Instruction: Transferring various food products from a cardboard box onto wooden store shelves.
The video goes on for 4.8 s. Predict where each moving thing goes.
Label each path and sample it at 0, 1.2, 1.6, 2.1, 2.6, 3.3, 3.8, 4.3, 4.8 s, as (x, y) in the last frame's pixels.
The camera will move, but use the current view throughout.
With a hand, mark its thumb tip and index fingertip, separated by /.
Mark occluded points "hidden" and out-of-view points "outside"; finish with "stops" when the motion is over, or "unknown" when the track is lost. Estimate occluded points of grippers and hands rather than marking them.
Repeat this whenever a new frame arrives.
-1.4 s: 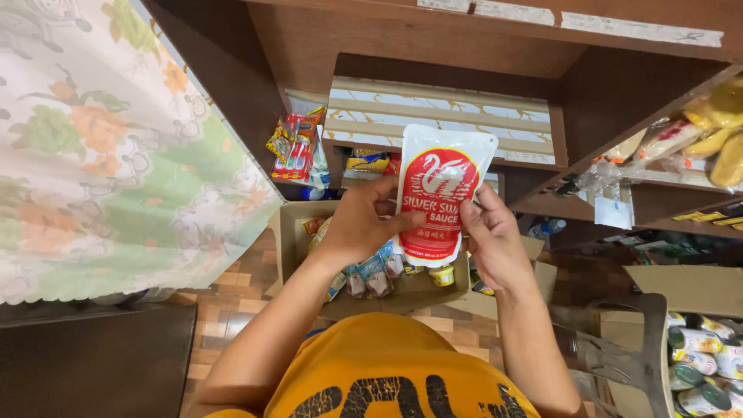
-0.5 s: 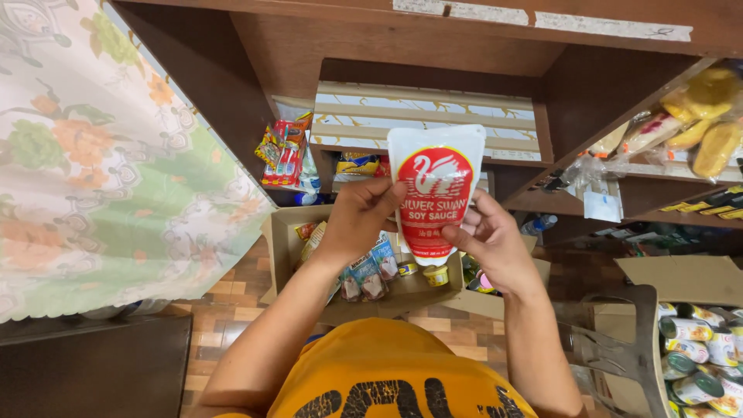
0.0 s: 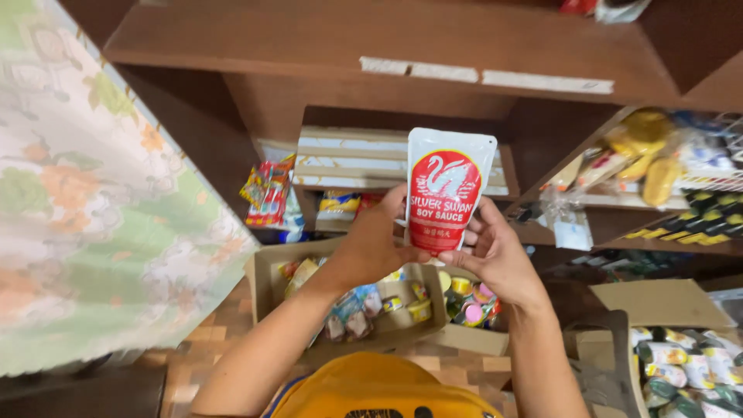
Silver Swan soy sauce pouch: (445, 192) outside outside outside outside outside hidden hidden hidden
left hand: (427, 260)/(422, 187) (501, 40)/(491, 13) (516, 14)/outside (517, 27)/(509, 11) (516, 27)/(516, 5) (553, 10)/outside (366, 188)/(365, 178) (350, 282)/(351, 278) (355, 313)/(353, 309)
right hand: (442, 258)/(453, 200) (504, 43)/(534, 15) (531, 20)/(551, 2) (522, 34)/(531, 22) (524, 34)/(537, 8) (547, 24)/(558, 4) (440, 211)/(439, 204) (400, 309)/(397, 303) (378, 318)/(386, 303)

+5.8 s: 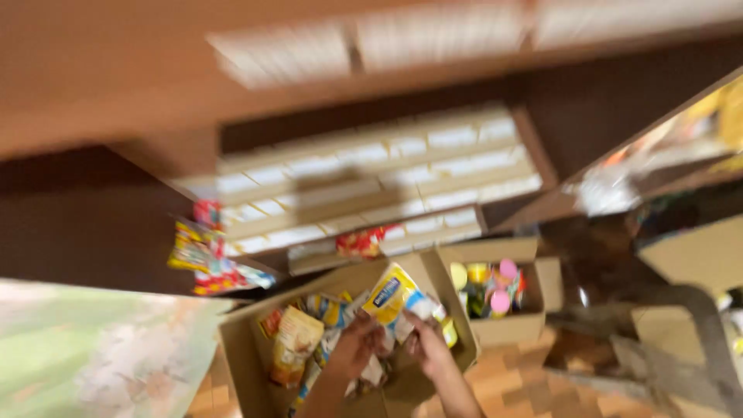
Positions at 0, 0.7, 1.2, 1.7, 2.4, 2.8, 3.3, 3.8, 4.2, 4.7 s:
Best Foods Mayo Magic pouch: (397, 301) (319, 386) (486, 346) (561, 404) (431, 374) (415, 350) (424, 355) (470, 354) (477, 359) (509, 355)
left hand: (368, 318)/(370, 317) (345, 391)/(340, 316) (451, 366)/(428, 306) (466, 303)/(439, 314) (365, 284)/(383, 299) (416, 371)/(377, 292) (417, 361)/(410, 312) (452, 349)/(434, 310) (397, 269)/(407, 297) (456, 365)/(444, 296)
right hand: (407, 314)/(411, 312) (392, 353)/(387, 324) (482, 315)/(473, 284) (550, 295)/(511, 255) (481, 299)/(444, 289) (447, 329)/(432, 292) (459, 320)/(442, 285) (494, 284)/(470, 271) (502, 292)/(475, 278) (500, 366)/(489, 262)

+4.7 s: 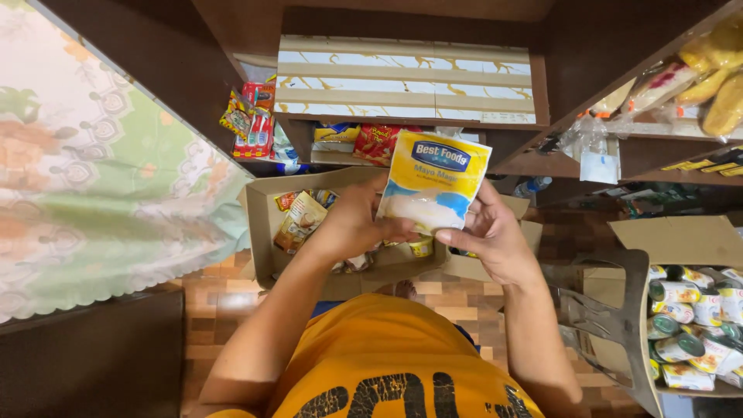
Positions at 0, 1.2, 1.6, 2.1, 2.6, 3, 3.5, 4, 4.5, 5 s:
Best Foods Mayo Magic pouch: (433, 183) outside outside outside hidden hidden hidden hidden hidden hidden
left hand: (411, 227)/(416, 187) outside outside outside unknown
right hand: (439, 234)/(453, 170) outside outside outside unknown

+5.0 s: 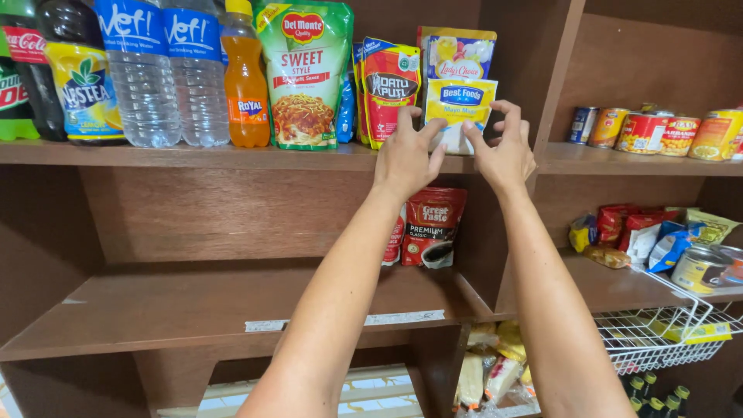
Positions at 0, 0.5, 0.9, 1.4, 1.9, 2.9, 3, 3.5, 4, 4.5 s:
Best Foods Mayo Magic pouch: (459, 115) (457, 138) (457, 138) hidden hidden hidden hidden hidden hidden hidden
left hand: (443, 146)/(443, 124) (445, 149)/(442, 119) (350, 281)/(345, 260) outside outside outside outside outside outside outside
right hand: (465, 127)/(495, 105) (460, 124)/(506, 96) (422, 249)/(459, 231) outside outside outside outside outside outside outside

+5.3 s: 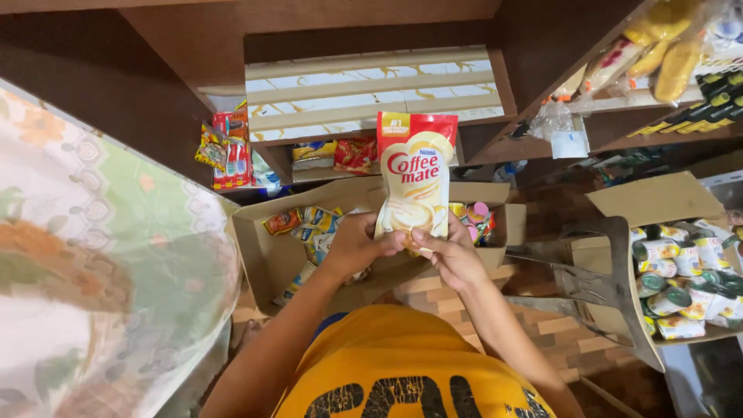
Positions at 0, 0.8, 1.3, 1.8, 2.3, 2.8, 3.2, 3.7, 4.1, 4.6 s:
Coffee-mate creamer pouch: (416, 180) (396, 191) (389, 217) (402, 200) (423, 218) (419, 190) (419, 200) (409, 198) (415, 215) (468, 166)
left hand: (401, 230)/(399, 223) (397, 170)/(379, 140) (416, 177)/(412, 169) (382, 147)/(379, 134) (404, 189)/(382, 167) (408, 243)/(407, 217) (408, 245)/(400, 203) (410, 256)/(403, 201) (409, 253)/(406, 212) (444, 234)/(434, 160)
right hand: (417, 233)/(421, 204) (405, 245)/(405, 216) (403, 261)/(405, 220) (421, 251)/(419, 221) (443, 207)/(424, 202) (419, 242)/(422, 207) (439, 202)/(423, 194) (427, 242)/(428, 193) (437, 223)/(426, 207) (467, 225)/(477, 161)

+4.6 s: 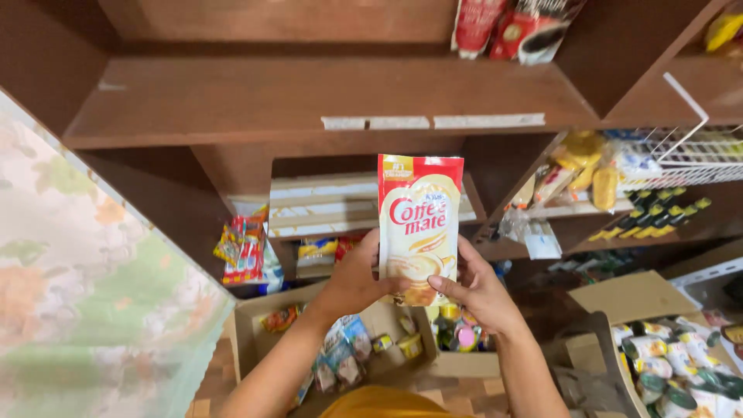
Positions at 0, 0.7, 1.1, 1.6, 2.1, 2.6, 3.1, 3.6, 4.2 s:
Coffee-mate creamer pouch: (419, 229) (552, 145) (601, 43) (594, 21) outside outside outside outside outside
left hand: (411, 284)/(402, 234) (506, 204)/(499, 114) (535, 109)/(532, 40) (526, 94)/(517, 68) (517, 67)/(507, 45) (539, 58)/(543, 20) (525, 71)/(538, 36) (534, 64)/(541, 28) (467, 168)/(467, 141)
right hand: (430, 281)/(434, 235) (526, 199)/(549, 151) (557, 102)/(590, 64) (549, 79)/(581, 53) (549, 67)/(589, 25) (532, 81)/(541, 52) (528, 79)/(533, 45) (534, 74)/(538, 41) (480, 172)/(484, 152)

